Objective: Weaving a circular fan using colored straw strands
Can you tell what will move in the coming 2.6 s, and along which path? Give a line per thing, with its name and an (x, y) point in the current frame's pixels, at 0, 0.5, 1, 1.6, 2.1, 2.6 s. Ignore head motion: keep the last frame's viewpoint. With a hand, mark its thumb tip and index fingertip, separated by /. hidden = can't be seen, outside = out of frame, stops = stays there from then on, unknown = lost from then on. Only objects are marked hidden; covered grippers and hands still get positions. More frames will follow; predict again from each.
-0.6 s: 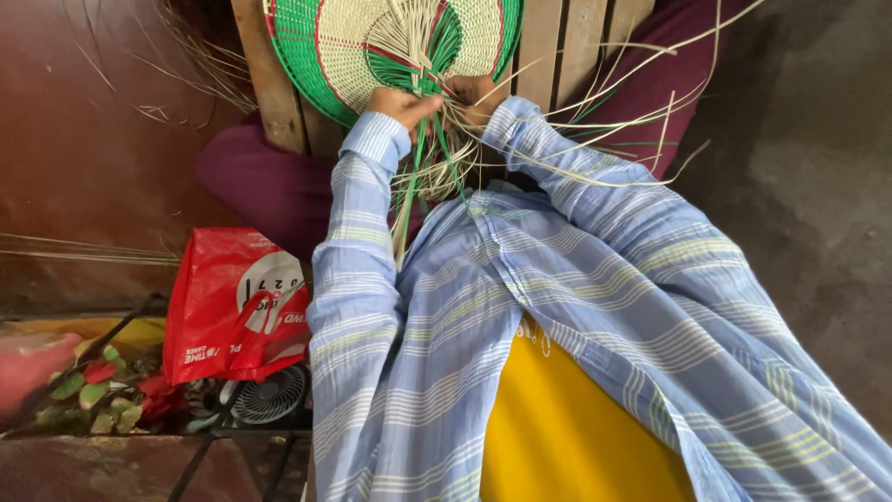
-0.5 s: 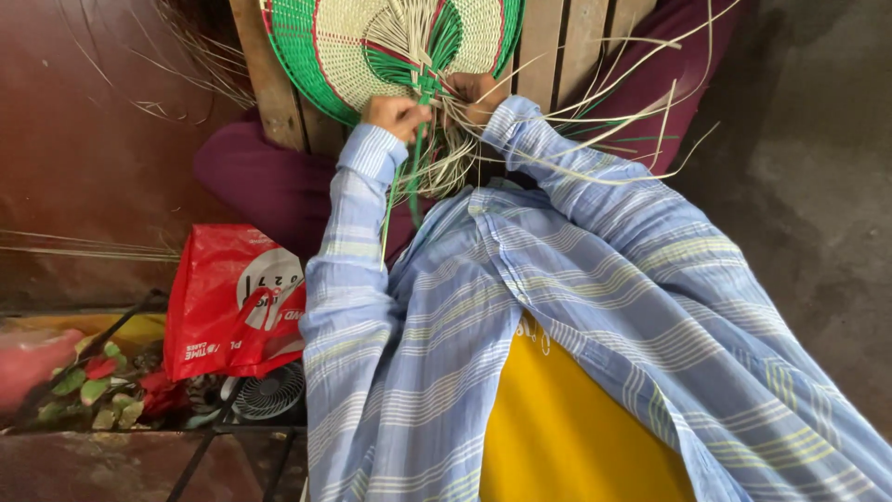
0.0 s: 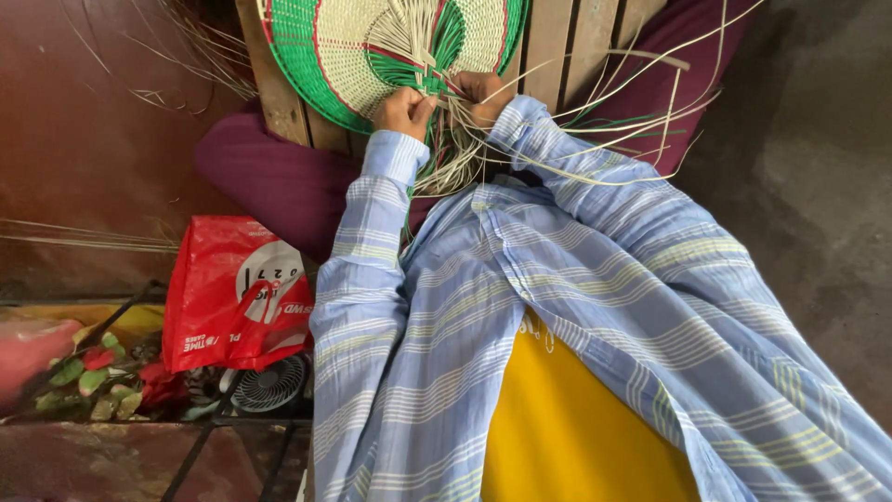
green and cream woven straw fan: (401, 28) (405, 20) (402, 27) (397, 28) (423, 43) (435, 52)
left hand: (435, 98)/(420, 109) (438, 114)/(428, 125) (449, 115)/(452, 116) (441, 114)/(447, 125) (441, 129)/(451, 159) (452, 133)/(464, 163)
right hand: (441, 110)/(448, 104) (447, 102)/(448, 106) (448, 106)/(452, 111) (450, 107)/(451, 86) (466, 139)/(470, 124) (477, 153)/(476, 149)

